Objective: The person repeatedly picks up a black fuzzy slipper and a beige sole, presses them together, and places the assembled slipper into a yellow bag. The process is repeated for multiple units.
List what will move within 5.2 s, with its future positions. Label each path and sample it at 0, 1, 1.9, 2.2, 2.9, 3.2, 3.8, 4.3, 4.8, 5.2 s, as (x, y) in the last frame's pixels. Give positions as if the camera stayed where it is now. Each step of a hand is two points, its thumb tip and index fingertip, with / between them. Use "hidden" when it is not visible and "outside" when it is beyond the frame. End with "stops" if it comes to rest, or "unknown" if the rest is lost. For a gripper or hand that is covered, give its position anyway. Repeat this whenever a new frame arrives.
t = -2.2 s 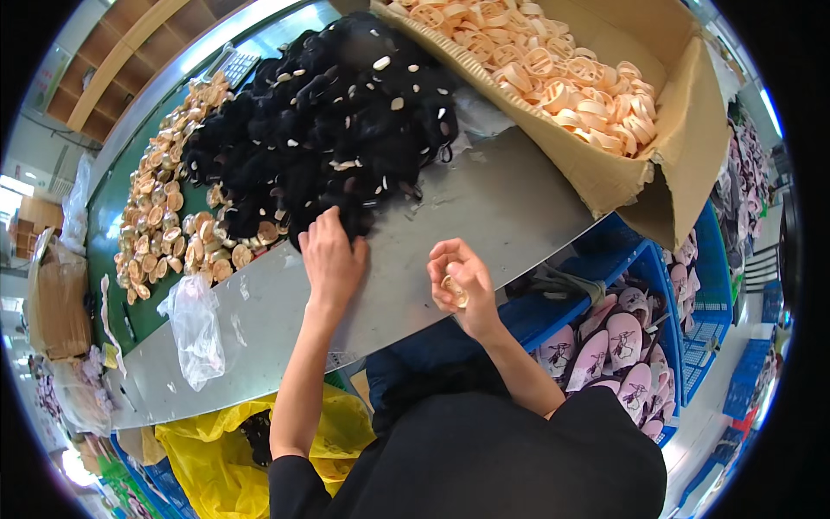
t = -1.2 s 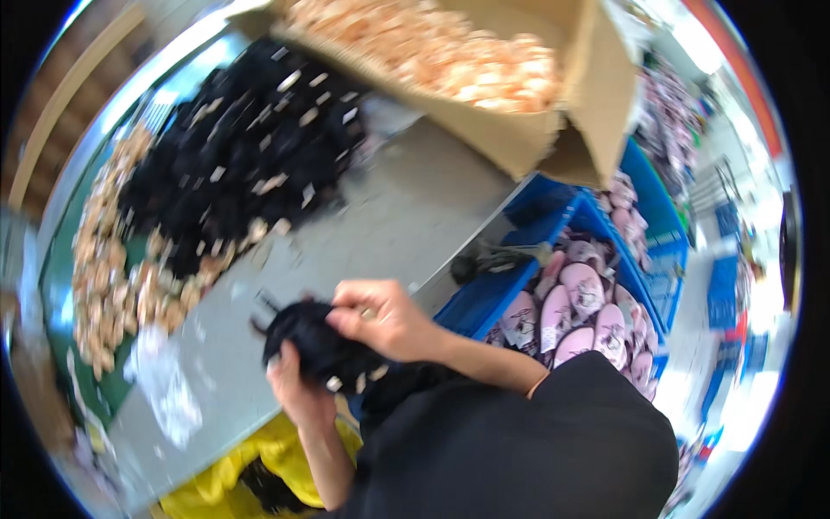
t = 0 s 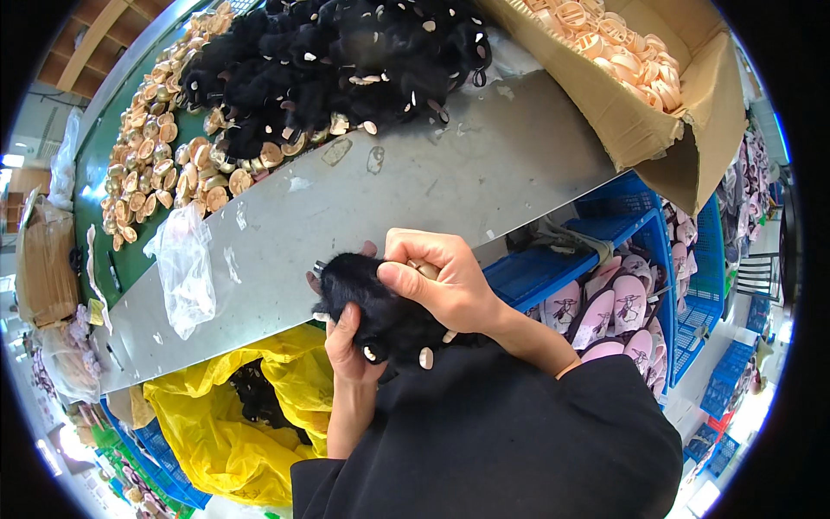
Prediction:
black plush toy with horns: (372, 306) (376, 315) (374, 318) (382, 321) (372, 327) (361, 314) (344, 302) (344, 301) (344, 305) (344, 312)
gold and beige domed face piece: (423, 270) hidden (422, 268) (419, 264) (389, 277) (402, 263) (407, 282) (399, 285) (416, 296) (404, 295)
left hand: (347, 307)/(353, 257) (313, 297)/(359, 262) (375, 333)/(358, 280) (374, 337)/(364, 286) (374, 345)/(362, 294) (373, 317)/(350, 275) (328, 296)/(313, 264) (336, 294)/(324, 266) (345, 303)/(319, 267) (335, 319)/(331, 278)
right hand: (379, 275)/(393, 283) (384, 245)/(381, 272) (380, 278)/(399, 288) (376, 271)/(394, 280) (352, 282)/(374, 277) (364, 272)/(377, 257) (392, 282)/(392, 259) (404, 270)/(389, 250) (397, 294)/(389, 276) (394, 295)/(373, 283)

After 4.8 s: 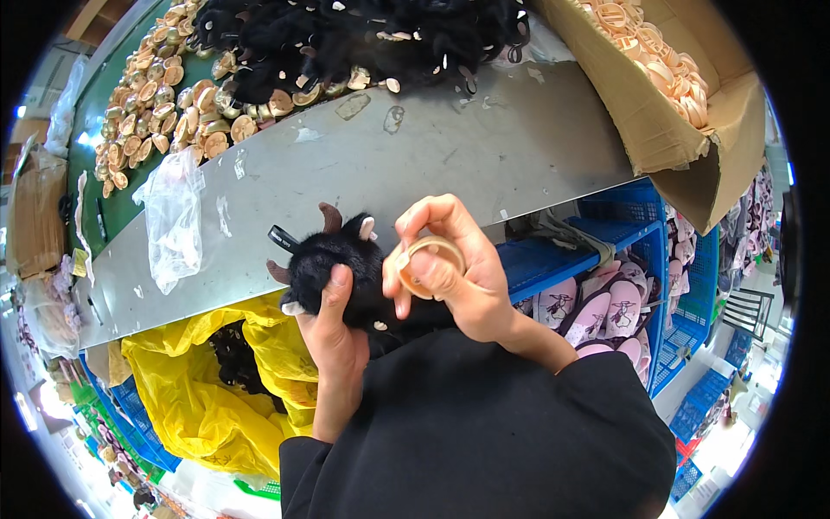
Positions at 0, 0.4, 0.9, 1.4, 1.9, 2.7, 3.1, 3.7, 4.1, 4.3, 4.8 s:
black plush toy with horns: (345, 269) (342, 277) (352, 279) (352, 266) (361, 278) (390, 265) (378, 255) (388, 248) (452, 217) (467, 207) (394, 211)
gold and beige domed face piece: (431, 266) (417, 263) (421, 273) (386, 271) (403, 272) (430, 233) (424, 248) (431, 246) (493, 218) (503, 201) (426, 210)
left hand: (347, 266)/(321, 225) (333, 283)/(332, 239) (370, 285)/(355, 255) (364, 272)/(366, 255) (364, 273)/(374, 261) (412, 299)/(406, 254) (381, 257)/(382, 230) (385, 250)/(385, 232) (439, 220)/(435, 214) (457, 219)/(453, 206) (408, 221)/(395, 199)
right hand: (410, 262)/(403, 241) (407, 263)/(383, 246) (393, 271)/(398, 241) (385, 287)/(368, 220) (376, 292)/(387, 245) (411, 241)/(409, 226) (406, 265)/(406, 225) (407, 268)/(421, 218) (463, 229)/(499, 181) (472, 204)/(506, 169) (433, 217)/(424, 169)

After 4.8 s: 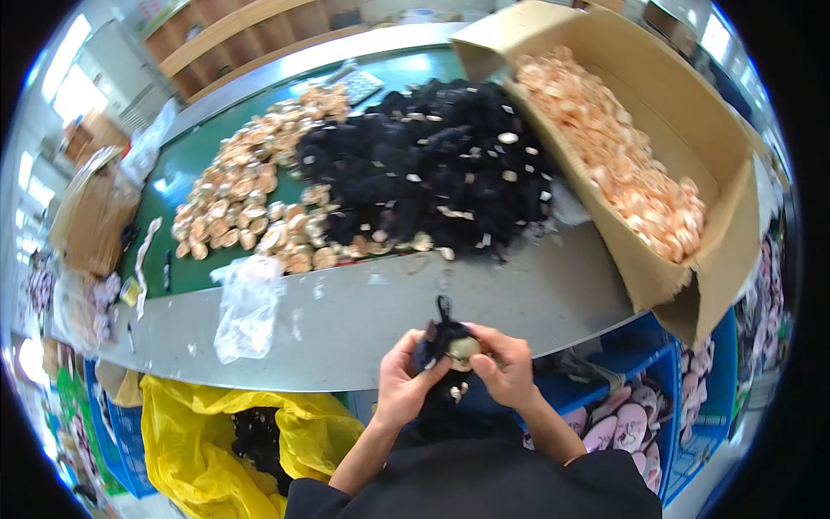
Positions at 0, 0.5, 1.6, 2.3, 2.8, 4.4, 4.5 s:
black plush toy with horns: (441, 350) (385, 360) (415, 393) (462, 353) (444, 348) (425, 339) (426, 339)
gold and beige domed face piece: (463, 352) (414, 361) hidden hidden hidden hidden hidden
left hand: (450, 358)/(443, 342) (382, 371)/(386, 351) (421, 417)/(403, 388) (463, 378)/(447, 367) (444, 352)/(422, 357) (421, 358)/(402, 332) (421, 358)/(402, 333)
right hand: (467, 357)/(466, 323) (420, 382)/(396, 348) (403, 423)/(423, 379) (455, 353)/(478, 347) (445, 352)/(461, 338) (605, 196)/(599, 163) (606, 196)/(600, 165)

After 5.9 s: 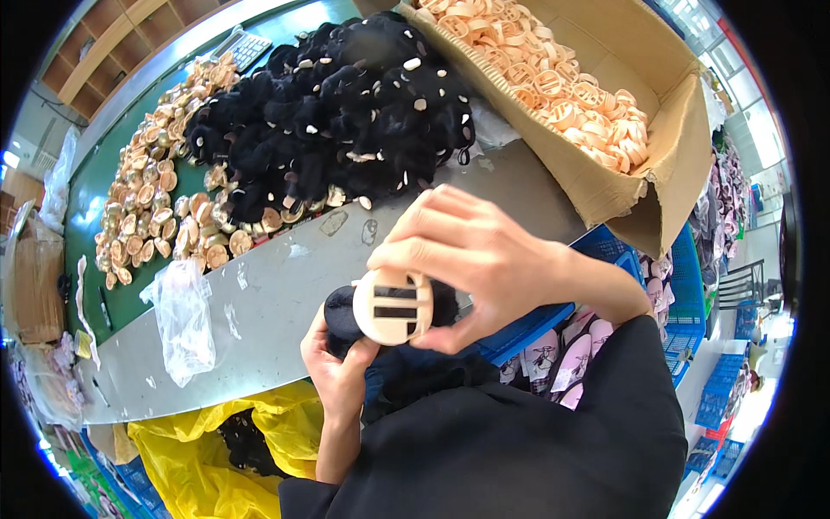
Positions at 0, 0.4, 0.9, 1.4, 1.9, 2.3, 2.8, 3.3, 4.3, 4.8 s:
black plush toy with horns: (348, 318) (359, 347) (393, 322) (373, 363) (379, 360) (357, 328) (348, 315) (359, 326) (355, 314) (358, 303)
beige slotted plastic cap: (393, 305) (376, 326) (364, 337) (360, 373) (362, 347) (373, 309) (377, 312) (390, 325) (385, 310) (370, 307)
left hand: (372, 336)/(356, 296) (393, 345)/(373, 312) (369, 348)/(361, 313) (312, 326)/(362, 352) (304, 307)/(354, 324) (377, 357)/(348, 345) (357, 333)/(361, 309) (378, 348)/(372, 320) (366, 330)/(363, 321) (361, 313)/(354, 320)
right hand: (419, 317)/(387, 253) (406, 341)/(352, 292) (389, 354)/(376, 307) (374, 374)/(385, 355) (369, 358)/(381, 340) (378, 291)/(383, 312) (388, 296)/(380, 318) (393, 317)/(377, 332) (375, 318)/(394, 306) (376, 300)/(385, 294)

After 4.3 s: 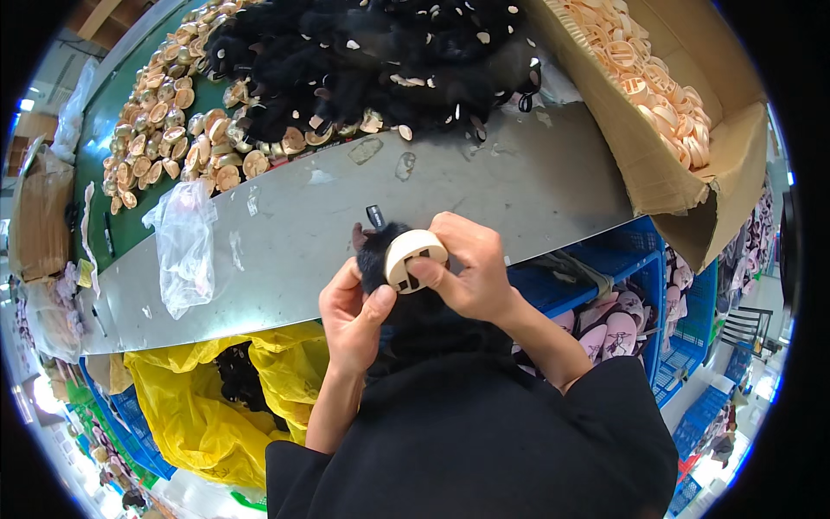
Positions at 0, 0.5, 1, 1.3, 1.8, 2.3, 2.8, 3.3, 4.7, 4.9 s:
black plush toy with horns: (379, 259) (383, 246) (381, 246) (375, 250) (218, 420) hidden hidden hidden hidden hidden
beige slotted plastic cap: (415, 261) (398, 254) hidden hidden hidden hidden hidden hidden hidden hidden
gold and beige domed face piece: hidden hidden hidden hidden hidden (198, 158) (230, 166) (387, 150) (433, 264) (440, 249)
black plush toy with horns: hidden hidden hidden hidden hidden hidden hidden (274, 117) (362, 268) (375, 240)
left hand: (388, 281)/(387, 269) (385, 258)/(375, 265) (389, 256)/(391, 262) (372, 270)/(368, 277) (209, 421)/(191, 421) (214, 179)/(202, 173) (228, 173)/(218, 165) (268, 140)/(255, 109) (344, 273)/(318, 224) (359, 303)/(318, 268)
right hand: (402, 269)/(426, 257) (406, 247)/(417, 241) (390, 240)/(376, 225) (390, 187)/(385, 179) (421, 213)/(419, 210) (423, 224)/(422, 225) (422, 220)/(408, 210) (410, 171)/(419, 154) (388, 278)/(392, 260) (394, 257)/(397, 246)

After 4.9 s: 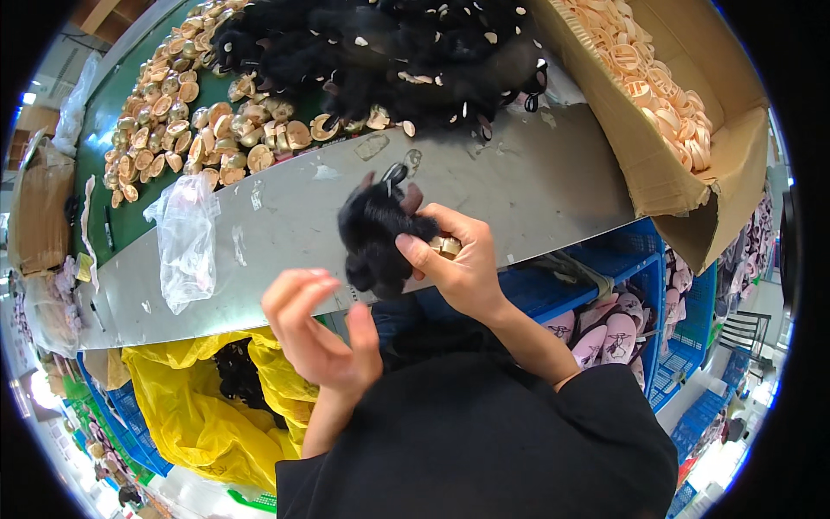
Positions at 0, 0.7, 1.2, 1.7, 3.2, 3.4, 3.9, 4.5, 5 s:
gold and beige domed face piece: (445, 247) (430, 272) (441, 274) (437, 275) (425, 282) (421, 282) (431, 286) (364, 267) (424, 269)
black plush toy with horns: (380, 237) (374, 294) (381, 312) (377, 314) (360, 295) (360, 296) (368, 297) (326, 294) (385, 315)
left hand: (364, 301)/(324, 265) (380, 292)/(363, 245) (368, 324)/(374, 276) (364, 337)/(369, 278) (371, 286)/(356, 253) (369, 291)/(358, 264) (381, 297)/(379, 280) (363, 294)/(360, 274) (376, 322)/(380, 281)
right hand: (399, 255)/(401, 244) (393, 290)/(398, 269) (398, 290)/(407, 286) (395, 291)/(404, 286) (401, 287)/(395, 258) (395, 286)/(389, 266) (401, 287)/(401, 264) (347, 304)/(346, 227) (392, 300)/(401, 261)

